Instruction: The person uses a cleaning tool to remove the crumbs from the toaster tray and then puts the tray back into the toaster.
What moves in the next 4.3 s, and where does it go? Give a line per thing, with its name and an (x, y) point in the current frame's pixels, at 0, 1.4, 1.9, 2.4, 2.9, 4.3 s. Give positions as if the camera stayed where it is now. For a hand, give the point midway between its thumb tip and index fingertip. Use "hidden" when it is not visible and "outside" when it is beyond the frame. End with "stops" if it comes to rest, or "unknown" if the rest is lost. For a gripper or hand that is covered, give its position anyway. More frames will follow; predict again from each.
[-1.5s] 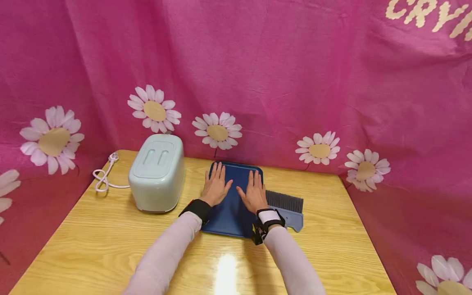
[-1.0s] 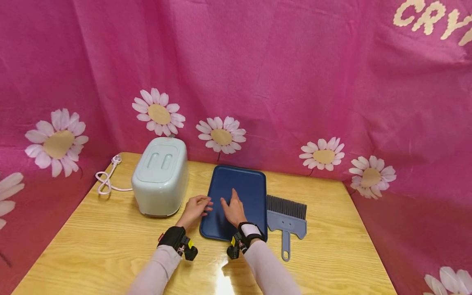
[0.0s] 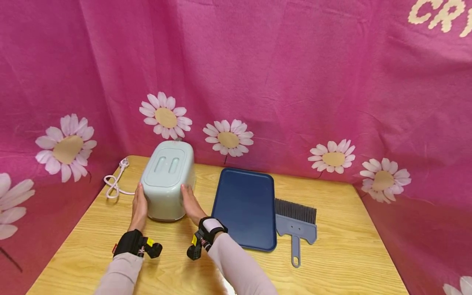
mint green toaster: (167, 181) (179, 191) (179, 191) (178, 189) stops
left hand: (144, 181) (161, 196) (176, 191) (182, 196) stops
right hand: (192, 182) (209, 209) (187, 230) (181, 228) stops

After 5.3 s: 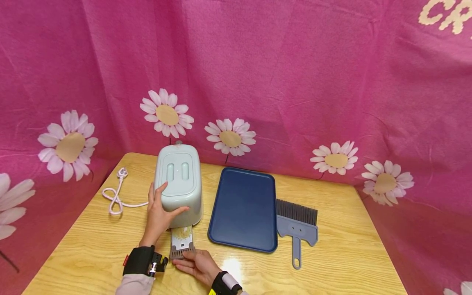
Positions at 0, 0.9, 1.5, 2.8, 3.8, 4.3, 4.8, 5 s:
metal toaster crumb tray: (182, 243) (186, 250) (189, 254) (238, 235) (238, 216) (231, 215) stops
right hand: (187, 248) (193, 263) (202, 272) (241, 255) (235, 237) (282, 243) (301, 246) (306, 242)

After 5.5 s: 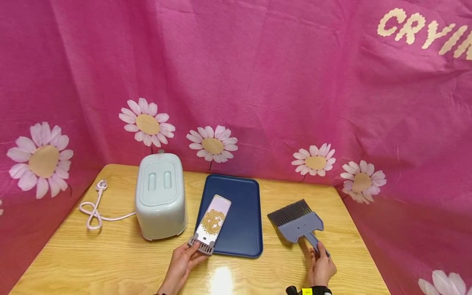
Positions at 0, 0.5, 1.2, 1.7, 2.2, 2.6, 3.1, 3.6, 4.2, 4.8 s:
metal toaster crumb tray: (212, 223) (215, 222) (205, 233) (206, 230) (208, 225) (211, 220) (209, 221) (208, 221) (208, 220) (204, 235)
blue-gray hand brush: (299, 225) (285, 208) (235, 212) (236, 213) (242, 207) (246, 205) (250, 206) (254, 208) (257, 206) (234, 219)
left hand: (203, 236) (205, 233) (206, 229) (205, 231) (202, 228) (200, 228) (199, 229) (196, 229) (198, 228) (206, 228)
right hand: (318, 236) (316, 208) (259, 185) (257, 186) (266, 184) (271, 185) (276, 188) (280, 192) (282, 188) (255, 189)

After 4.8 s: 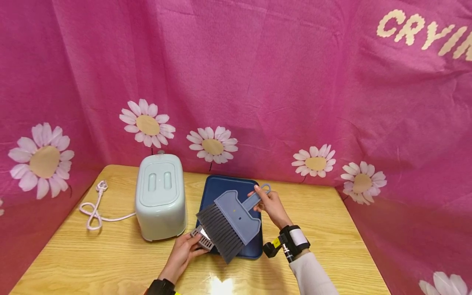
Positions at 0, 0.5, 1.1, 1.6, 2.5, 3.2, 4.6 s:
metal toaster crumb tray: (204, 236) (207, 232) (210, 224) (210, 221) (208, 222) (208, 221) (210, 226)
blue-gray hand brush: (234, 220) (239, 216) (244, 211) (247, 209) (254, 213) (259, 216) (243, 212)
right hand: (255, 189) (259, 188) (267, 188) (272, 188) (281, 196) (283, 196) (266, 186)

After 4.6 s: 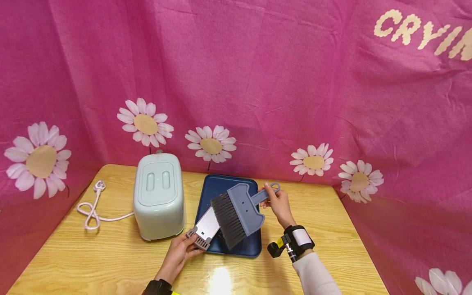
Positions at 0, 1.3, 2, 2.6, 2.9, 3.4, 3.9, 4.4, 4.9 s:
blue-gray hand brush: (242, 211) (252, 213) (256, 216) (240, 220) (237, 225) (244, 223) (249, 220) (251, 217) (254, 215)
right hand: (264, 185) (277, 189) (280, 192) (261, 188) (255, 192) (262, 191) (267, 190) (270, 190) (272, 189)

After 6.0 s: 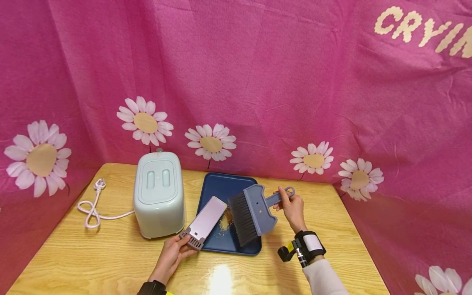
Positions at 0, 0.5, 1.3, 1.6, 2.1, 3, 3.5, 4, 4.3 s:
metal toaster crumb tray: (206, 221) (205, 235) (211, 227) (212, 224) (211, 222) stops
blue-gray hand brush: (257, 211) (236, 219) (244, 214) (248, 211) (252, 208) (259, 213) (246, 220) (250, 220) (254, 218)
left hand: (195, 231) (206, 230) (204, 231) (203, 231) (201, 230) stops
right hand: (277, 188) (258, 189) (266, 188) (271, 188) (278, 189) (282, 192) (269, 192) stops

